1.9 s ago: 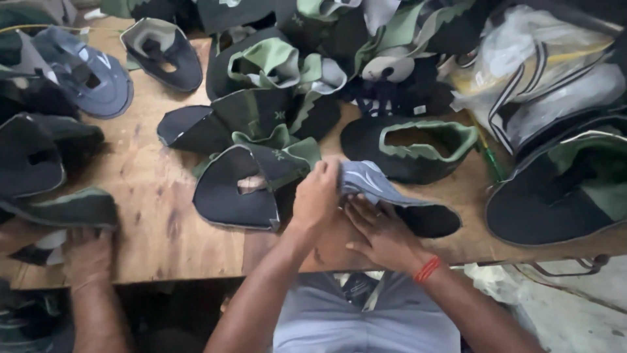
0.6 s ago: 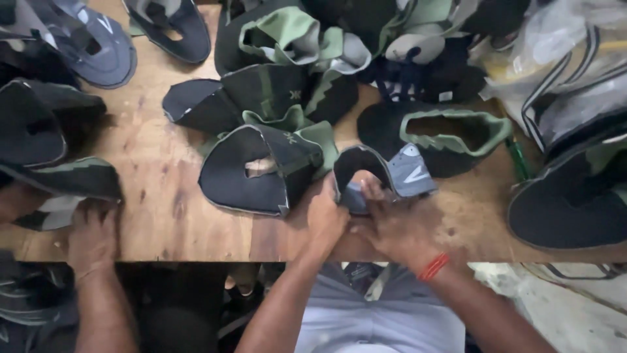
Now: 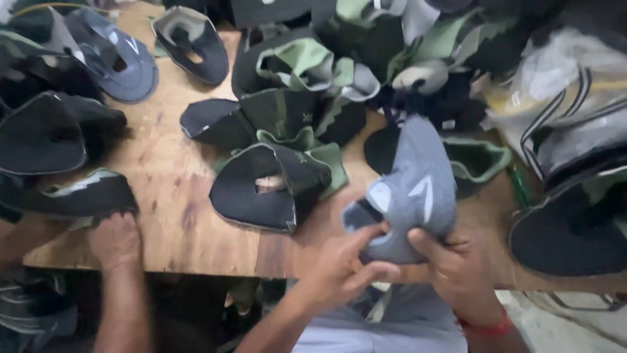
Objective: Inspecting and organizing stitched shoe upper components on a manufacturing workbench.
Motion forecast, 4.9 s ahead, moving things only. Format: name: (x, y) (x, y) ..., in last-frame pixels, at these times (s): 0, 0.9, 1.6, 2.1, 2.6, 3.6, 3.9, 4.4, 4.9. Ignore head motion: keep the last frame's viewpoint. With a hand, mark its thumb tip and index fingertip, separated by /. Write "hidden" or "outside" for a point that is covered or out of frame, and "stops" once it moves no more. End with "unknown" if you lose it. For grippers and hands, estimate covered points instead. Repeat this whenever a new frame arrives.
blue-gray shoe upper with white logo: (411, 196) (429, 228) (455, 293) outside hidden hidden hidden hidden hidden
black shoe upper with green collar: (458, 162) (458, 162) (458, 162) (458, 162) (458, 162) (462, 148) (512, 194) (428, 267) (411, 271)
left hand: (393, 270)/(388, 229) (435, 329)/(417, 297) outside (442, 275)/(471, 259) (380, 250)/(386, 239) (307, 224)/(305, 222) (369, 255)/(358, 216) (399, 239)/(383, 187) (399, 245)/(391, 205)
right hand: (406, 234)/(398, 220) (473, 240)/(460, 218) (512, 265)/(486, 273) outside outside (495, 177)/(491, 179) (539, 219)/(524, 216) (503, 281)/(471, 214) (489, 275)/(467, 222)

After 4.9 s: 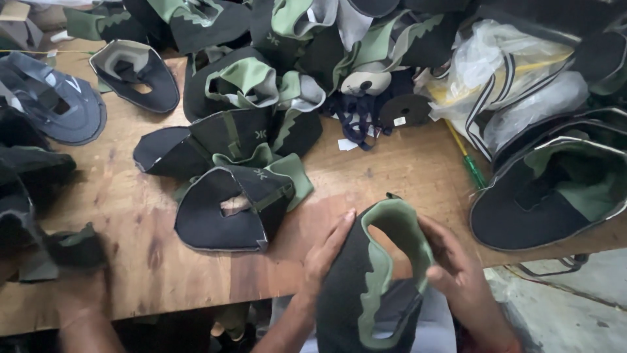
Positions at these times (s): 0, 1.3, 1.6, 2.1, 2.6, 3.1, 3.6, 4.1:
black shoe upper with green collar: (374, 275) (367, 227) (383, 254) (378, 248) (396, 287) (509, 250) (577, 172) (555, 176)
left hand: (360, 250)/(347, 213) (382, 282)/(386, 237) (359, 251)/(382, 234) (368, 255)/(378, 232) (356, 243)/(370, 255) (347, 208)/(356, 204) (274, 233)/(272, 224) (277, 188)/(270, 184)
right hand: (439, 270)/(421, 217) (439, 222)/(447, 191) (423, 288)/(412, 264) (406, 307)/(400, 270) (440, 307)/(461, 261) (519, 330)/(524, 289) (526, 178)/(555, 149) (485, 199)/(504, 182)

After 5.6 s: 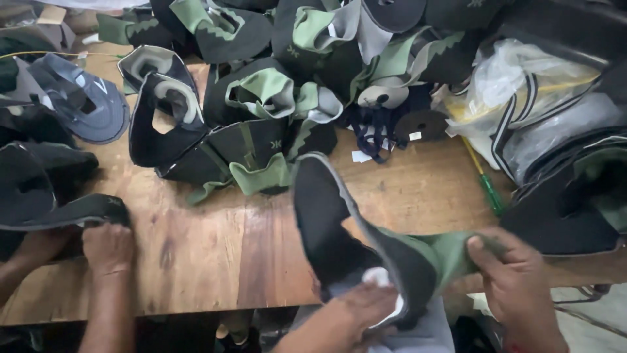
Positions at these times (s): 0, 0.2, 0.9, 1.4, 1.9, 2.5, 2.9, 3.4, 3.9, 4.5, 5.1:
black shoe upper with loose green lining: (382, 255) (408, 268) (428, 194) (373, 182) (388, 181) (409, 186) (411, 197) (407, 194) (416, 175) (413, 197) (413, 208)
left hand: (379, 337)/(399, 301) (397, 339)/(405, 311) (430, 236)/(435, 224) (384, 241)/(395, 216) (395, 228)/(398, 182) (395, 202)/(394, 199) (386, 233)/(385, 228) (410, 223)/(407, 216) (409, 223)/(407, 206) (416, 224)/(411, 217) (408, 218)/(408, 205)
right hand: (472, 239)/(458, 238) (493, 237)/(477, 240) (499, 220)/(488, 209) (448, 185)/(443, 185) (397, 207)/(390, 189) (411, 210)/(413, 206) (420, 214)/(417, 209) (404, 217)/(406, 205) (409, 182)/(408, 173) (404, 207)/(399, 198) (414, 222)/(411, 197)

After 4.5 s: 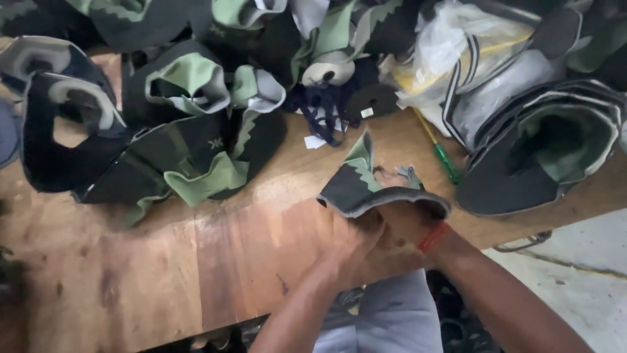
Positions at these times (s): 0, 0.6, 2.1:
black shoe upper with loose green lining: (377, 186) (379, 199) (372, 189)
left hand: (385, 215)/(378, 207) (376, 211)/(374, 197) (365, 197)/(357, 157)
right hand: (370, 197)/(364, 187) (382, 210)/(375, 184) (386, 212)/(379, 190)

